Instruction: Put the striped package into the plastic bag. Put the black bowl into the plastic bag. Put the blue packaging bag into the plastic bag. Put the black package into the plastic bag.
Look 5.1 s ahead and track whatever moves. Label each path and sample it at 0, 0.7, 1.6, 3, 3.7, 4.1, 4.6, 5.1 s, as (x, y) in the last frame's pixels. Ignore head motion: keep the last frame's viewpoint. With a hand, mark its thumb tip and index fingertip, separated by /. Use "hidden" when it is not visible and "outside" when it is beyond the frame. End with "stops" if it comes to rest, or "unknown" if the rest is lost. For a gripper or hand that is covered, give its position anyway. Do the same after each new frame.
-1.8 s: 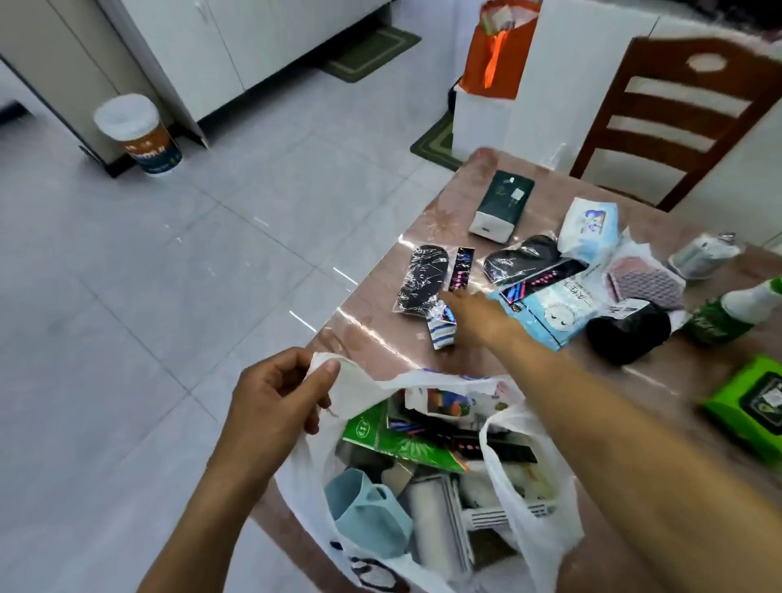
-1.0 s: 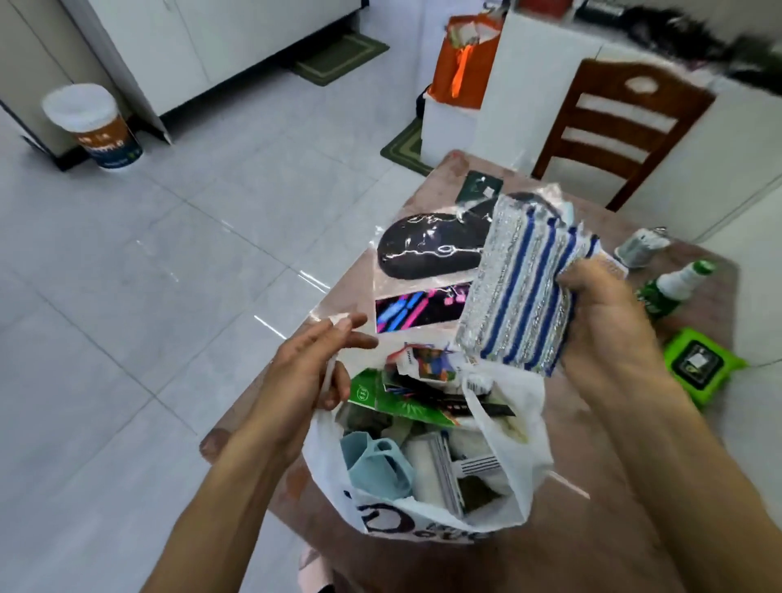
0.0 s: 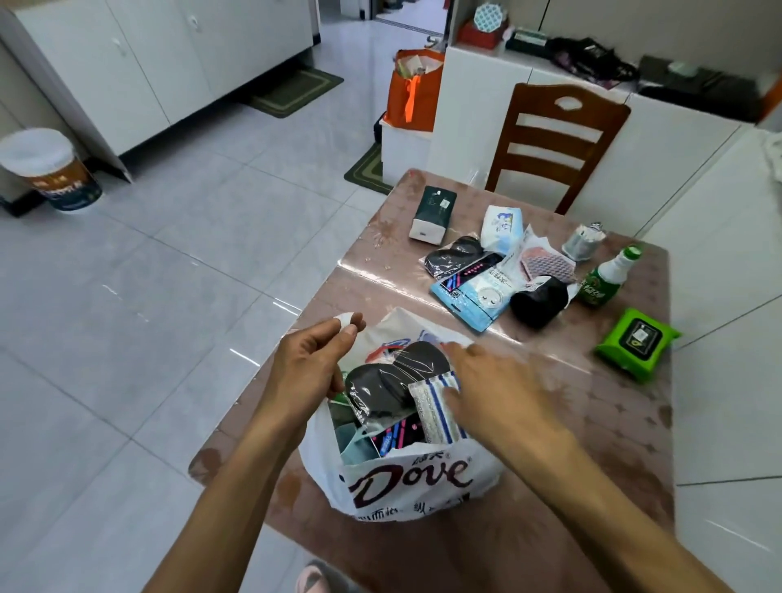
white Dove plastic bag: (401, 422) (432, 397) (416, 411) (424, 400) (424, 400) (412, 417) (398, 412) (398, 412)
striped sponge with black eye mask packet: (409, 397) (459, 409) stops
black bowl-like roll: (539, 302) hidden (461, 310) (362, 355) stops
blue disposable gloves packet: (479, 295) (479, 295) (479, 295) (479, 295) (543, 231) (422, 405) (406, 397) (406, 412)
left hand: (351, 326)/(364, 320) (470, 301)/(467, 283) (327, 336)/(319, 346) (437, 277)/(447, 268) (371, 311)/(367, 284) (323, 327)/(333, 312) (427, 443)/(435, 389) (454, 302)/(455, 300)
right hand: (443, 379)/(442, 348) (524, 286)/(529, 272) (481, 321)/(480, 273) (497, 305)/(503, 312) (527, 282)/(538, 272) (465, 408)/(447, 399) (515, 365)/(501, 323) (513, 264)/(515, 269)

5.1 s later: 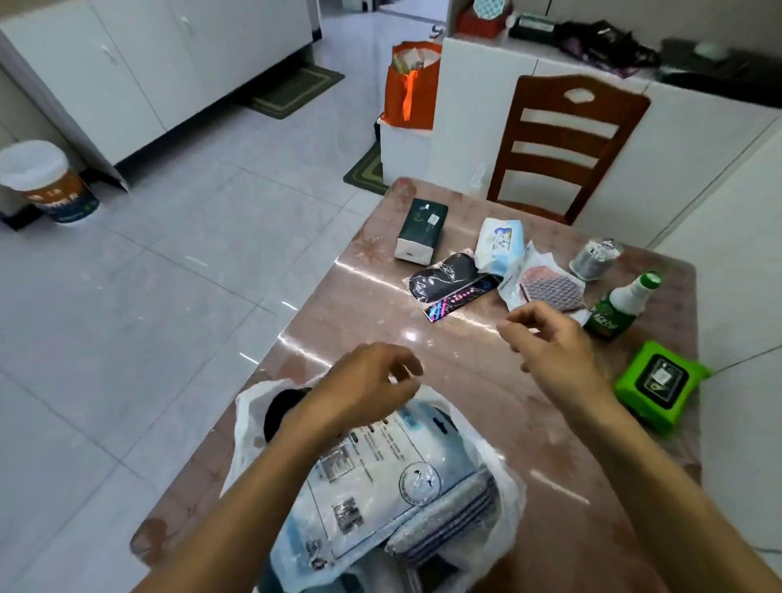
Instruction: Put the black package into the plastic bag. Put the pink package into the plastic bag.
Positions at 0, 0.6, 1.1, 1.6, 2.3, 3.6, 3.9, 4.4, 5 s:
black eye mask packet: (450, 284) (450, 277) (453, 290) (448, 302) (379, 396) (399, 460) stops
pink pad packet with scouring sponge: (547, 286) (547, 286) (547, 286) (547, 286) (547, 286) (547, 286) (547, 286) (550, 283) (525, 354)
left hand: (422, 366)/(425, 359) (407, 306)/(403, 288) (391, 314)/(392, 295) (395, 327)/(392, 303) (286, 420)/(258, 367) (335, 313)/(317, 346) (492, 291)/(483, 280) (485, 302)/(487, 291) (470, 307)/(480, 296)
right hand: (494, 320)/(496, 327) (423, 309)/(437, 291) (431, 323)/(438, 302) (423, 325)/(426, 327) (372, 418)/(337, 401) (367, 360)/(355, 357) (520, 312)/(533, 295) (516, 312)/(539, 283) (516, 385)/(501, 359)

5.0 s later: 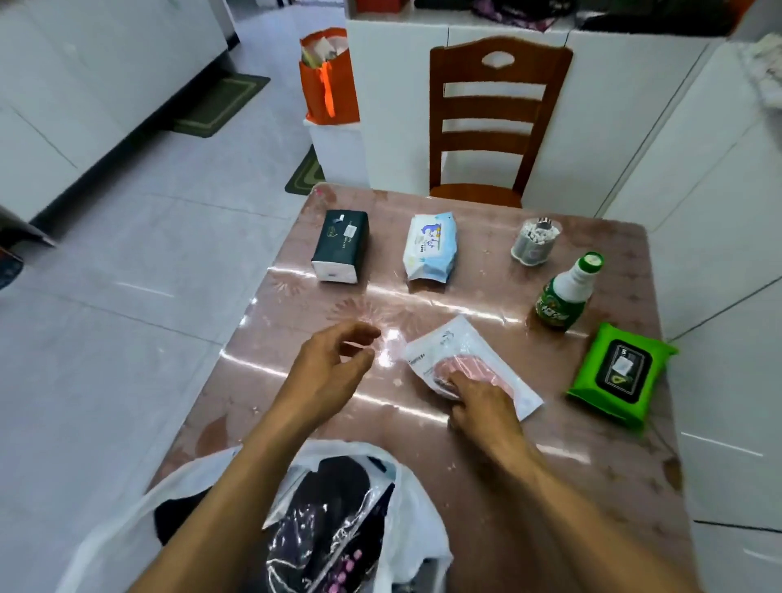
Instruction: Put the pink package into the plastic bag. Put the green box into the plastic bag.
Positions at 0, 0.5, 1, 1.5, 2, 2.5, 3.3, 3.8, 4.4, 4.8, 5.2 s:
white Dove plastic bag: (287, 532) (321, 563) (317, 552) (319, 561) (309, 557) (311, 554) (316, 555) (329, 508) (332, 495) (310, 496) (310, 496)
pink pad packet with scouring sponge: (470, 370) (418, 380) (280, 554) (315, 571) (315, 571) (315, 571) (315, 571) (315, 571) (266, 562) (336, 580) (336, 580)
white packet with green pad: (469, 335) (469, 335) (469, 335) (469, 335) (441, 432) (459, 431) outside outside (305, 479) (340, 459) (340, 459)
left hand: (371, 351)/(382, 334) (224, 509)/(226, 451) (57, 556)/(88, 538) (93, 518)/(115, 493) (152, 495)/(176, 480) (46, 539)/(78, 490) outside outside (90, 555)/(91, 524) (378, 443)/(380, 400) (427, 472)/(420, 439)
right hand: (460, 415)/(441, 385) (432, 443)/(442, 391) outside/(276, 567) (468, 446)/(454, 417) (440, 493)/(484, 455) (441, 434)/(440, 408) (355, 571)/(368, 589) (428, 519)/(397, 520) outside/(274, 555) (576, 387)/(596, 375) (566, 377)/(633, 365)

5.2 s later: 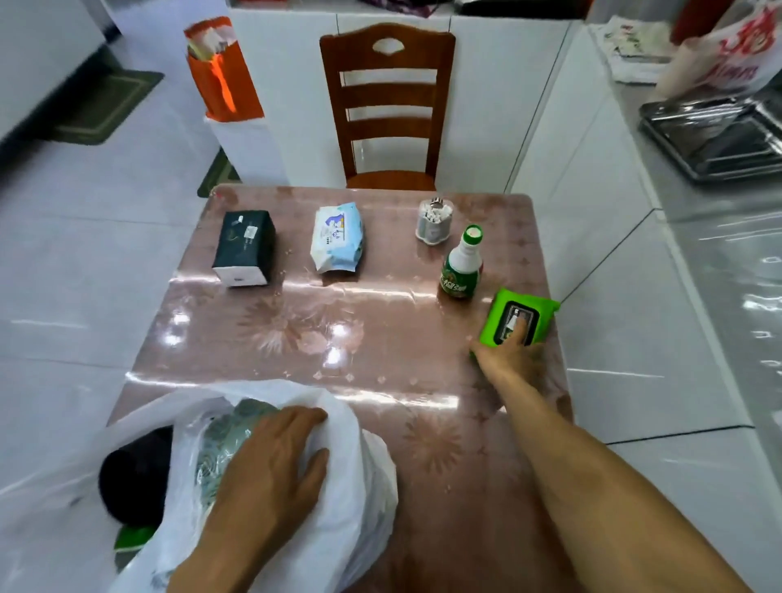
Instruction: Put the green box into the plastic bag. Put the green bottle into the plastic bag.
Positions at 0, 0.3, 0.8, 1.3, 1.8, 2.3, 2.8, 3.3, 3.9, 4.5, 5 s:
white Dove plastic bag: (232, 495) (232, 495) (250, 512) (204, 576) (198, 582) (194, 574) (215, 538) (215, 538) (222, 545) (218, 543) (236, 506)
bright green wipes pack: (517, 322) (482, 347) (177, 475) (102, 528) (123, 559) (118, 563) stops
green and white bottle: (462, 265) (462, 265) (462, 265) (462, 265) (462, 265) (462, 265) (459, 268) (451, 295) (212, 448) (243, 410) (225, 403)
left hand: (325, 453)/(322, 424) (298, 467)/(295, 428) outside outside outside outside (203, 402)/(194, 368) (204, 454)/(203, 423) (151, 396)/(158, 394) (141, 403)/(151, 406) (225, 376)/(229, 359)
right hand: (468, 342)/(523, 322) (460, 360)/(491, 339) outside/(171, 452) outside/(29, 565) outside/(128, 529) (276, 493)/(309, 426) (445, 279)/(464, 226) (455, 265)/(468, 272) (139, 470)/(158, 469) (260, 414)/(253, 384) (242, 333)/(252, 304)

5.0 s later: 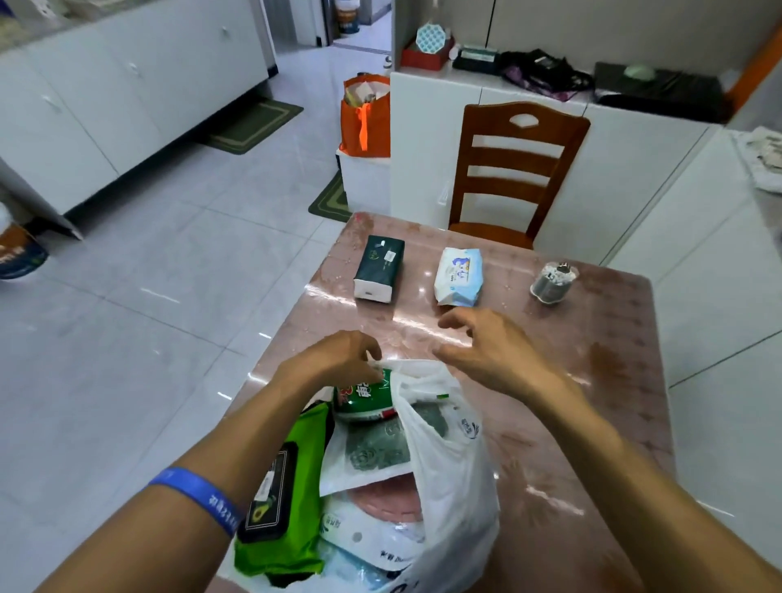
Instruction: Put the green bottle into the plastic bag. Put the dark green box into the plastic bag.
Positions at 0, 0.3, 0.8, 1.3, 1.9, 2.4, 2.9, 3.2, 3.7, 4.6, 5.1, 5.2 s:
white Dove plastic bag: (373, 489) (369, 485) (342, 546) (347, 538) (347, 538) (347, 538) (354, 535) (368, 529) (381, 506) (383, 480) stops
green and white bottle: (373, 396) (369, 390) (347, 450) (379, 373) (323, 459) (336, 471) (321, 488) (335, 480) (370, 451) stops
left hand: (380, 373)/(380, 360) (382, 400)/(380, 374) (331, 470)/(349, 422) (356, 564)/(340, 512) (370, 583)/(357, 516) outside/(354, 539) (182, 471)/(186, 506) (202, 451)/(221, 478) (228, 449)/(250, 476) (231, 373)/(205, 428) (295, 399)/(317, 337) (287, 420)/(316, 351)
right hand: (432, 341)/(435, 319) (400, 362)/(396, 336) (349, 498)/(354, 424) (359, 429)/(378, 346) (303, 524)/(318, 430) (312, 525)/(333, 439) (299, 541)/(304, 455) (313, 522)/(322, 445) (435, 507)/(444, 431) (490, 383)/(511, 404) (363, 298)/(383, 258) (354, 283)/(385, 244)

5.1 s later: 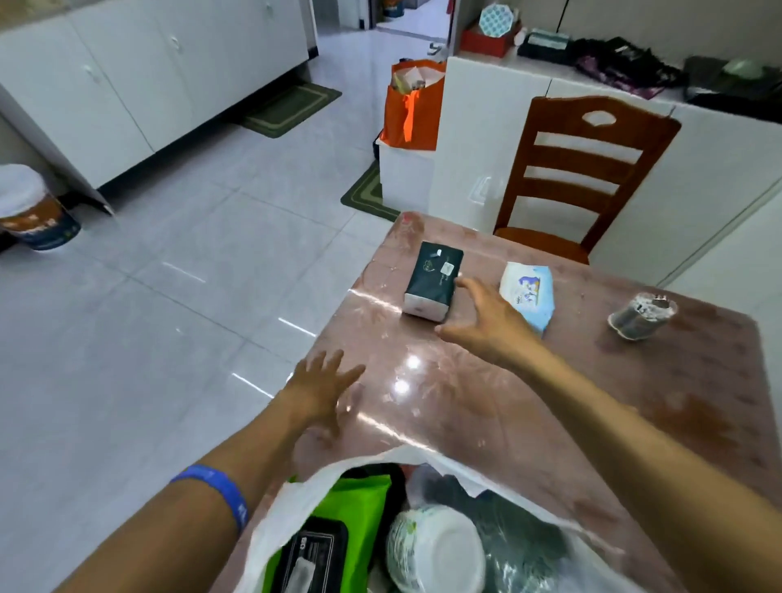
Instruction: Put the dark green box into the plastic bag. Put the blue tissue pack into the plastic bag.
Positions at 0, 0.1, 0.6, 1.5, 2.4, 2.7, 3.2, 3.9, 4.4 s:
white Dove plastic bag: (422, 538) (422, 538) (422, 538) (422, 538) (422, 538) (422, 538) (422, 538) (422, 538) (402, 561)
dark green tissue box: (433, 281) (433, 278) (419, 324) outside hidden hidden hidden hidden hidden
light blue tissue pack: (528, 295) (528, 295) (528, 295) (528, 295) (528, 295) (526, 295) (557, 347) outside outside
left hand: (333, 435)/(361, 361) (320, 455)/(357, 375) (304, 462)/(348, 381) outside (439, 415)/(445, 365) (415, 412)/(444, 364) (460, 415)/(462, 365) outside outside
right hand: (431, 329)/(455, 279) (416, 306)/(454, 260) (416, 328)/(447, 295) outside (543, 350)/(557, 318) (539, 323)/(546, 309) (578, 342)/(575, 349) outside outside

